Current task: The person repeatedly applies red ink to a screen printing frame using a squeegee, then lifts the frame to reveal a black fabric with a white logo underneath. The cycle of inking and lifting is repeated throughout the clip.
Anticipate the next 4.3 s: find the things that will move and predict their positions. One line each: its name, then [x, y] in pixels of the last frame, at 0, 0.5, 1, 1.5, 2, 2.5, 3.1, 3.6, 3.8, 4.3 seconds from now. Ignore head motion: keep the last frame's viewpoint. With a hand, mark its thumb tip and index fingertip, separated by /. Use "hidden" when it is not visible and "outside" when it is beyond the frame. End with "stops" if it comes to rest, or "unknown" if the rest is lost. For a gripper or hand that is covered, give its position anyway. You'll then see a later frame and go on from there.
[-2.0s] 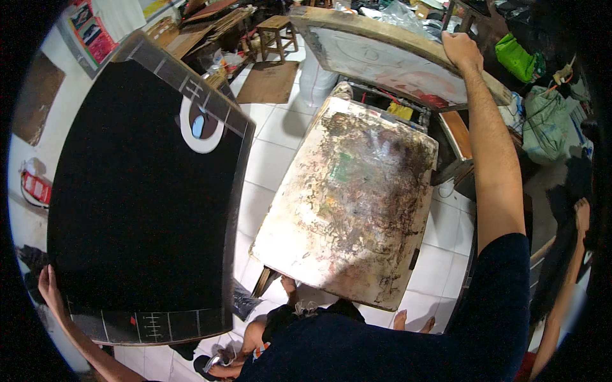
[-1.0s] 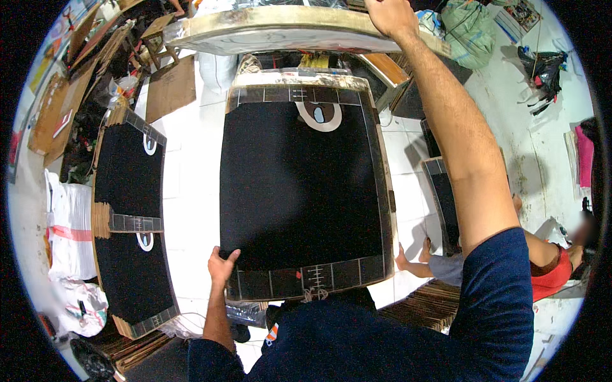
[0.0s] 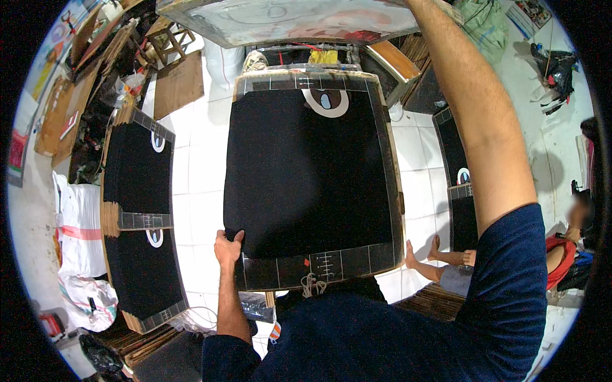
wooden screen printing frame: [301, 17] [309, 23] [309, 21] [306, 18] [313, 91] [310, 133] stops
small squeegee: hidden hidden hidden hidden [368, 48] [368, 48] [355, 56] [354, 62] [354, 74] [355, 82]
left hand: [242, 232]/[226, 234] [245, 239]/[224, 232] [246, 236]/[226, 233] [247, 234]/[223, 233] [228, 166]/[235, 150] [292, 203]/[269, 192] [297, 211]/[279, 189] stops
right hand: outside outside outside outside [369, 85]/[370, 81] [355, 98]/[360, 79] [353, 84]/[349, 75] [356, 85]/[349, 75] [359, 95]/[353, 86] [361, 97]/[355, 87]

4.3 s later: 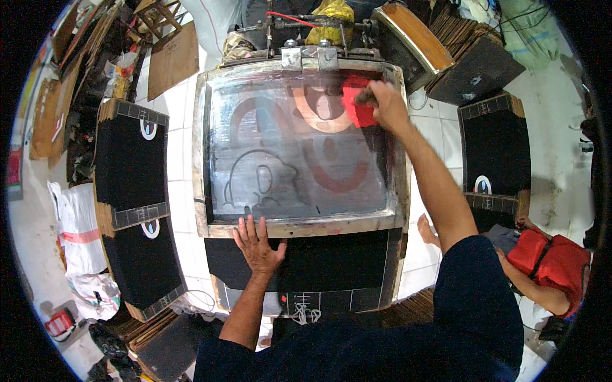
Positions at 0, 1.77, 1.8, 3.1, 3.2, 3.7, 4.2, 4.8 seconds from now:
board with black fabric: [146, 265] [146, 265] [146, 265] [171, 222] [140, 221] [172, 200] [302, 191] [303, 196]
wooden screen printing frame: [300, 148] [291, 94] [289, 81] outside outside outside outside [280, 6]
small squeegee: [367, 95] [369, 80] stops
left hand: [283, 238]/[261, 217] [161, 217]/[131, 213] [166, 220]/[142, 216] [127, 301]/[129, 301] [108, 328]/[111, 328] [146, 321]/[152, 323] [232, 277]/[216, 270] [234, 274]/[212, 267]
right hand: [376, 100]/[369, 86] [386, 117]/[402, 98] [393, 91]/[409, 78] outside outside outside outside unknown

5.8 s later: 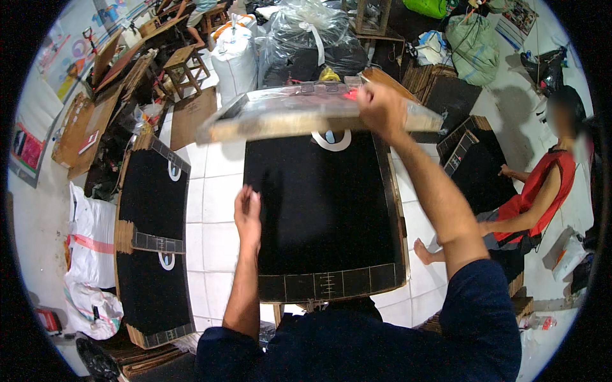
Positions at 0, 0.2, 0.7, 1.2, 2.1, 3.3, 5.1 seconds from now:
wooden screen printing frame: [316, 113] [316, 152] [313, 171] stops
small squeegee: [354, 83] [354, 83] [352, 107] [352, 112] [364, 114] [357, 134] [348, 109]
left hand: [253, 198]/[247, 192] [249, 190]/[264, 187] [314, 226]/[295, 212] [319, 233]/[300, 214] [322, 233]/[303, 212] [319, 232]/[303, 213] [286, 235]/[284, 219]
right hand: [359, 91]/[364, 94] [352, 165]/[355, 159] [357, 121]/[356, 104] [357, 117]/[354, 111] [363, 118]/[369, 115] [365, 142]/[360, 135] [373, 231]/[374, 232]

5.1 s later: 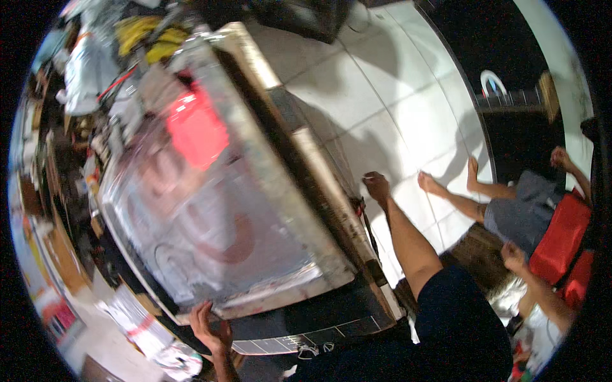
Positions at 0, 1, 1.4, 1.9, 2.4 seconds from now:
wooden screen printing frame: [215, 196] [210, 199] [205, 200] [200, 207] [208, 194]
small clear bottle with purple cap: hidden [336, 142] [335, 161] [300, 159] [350, 154]
right hand: [361, 178]/[363, 176] [325, 149]/[327, 133] [305, 170]/[304, 141] [268, 167]/[282, 150] [351, 158]/[352, 151]

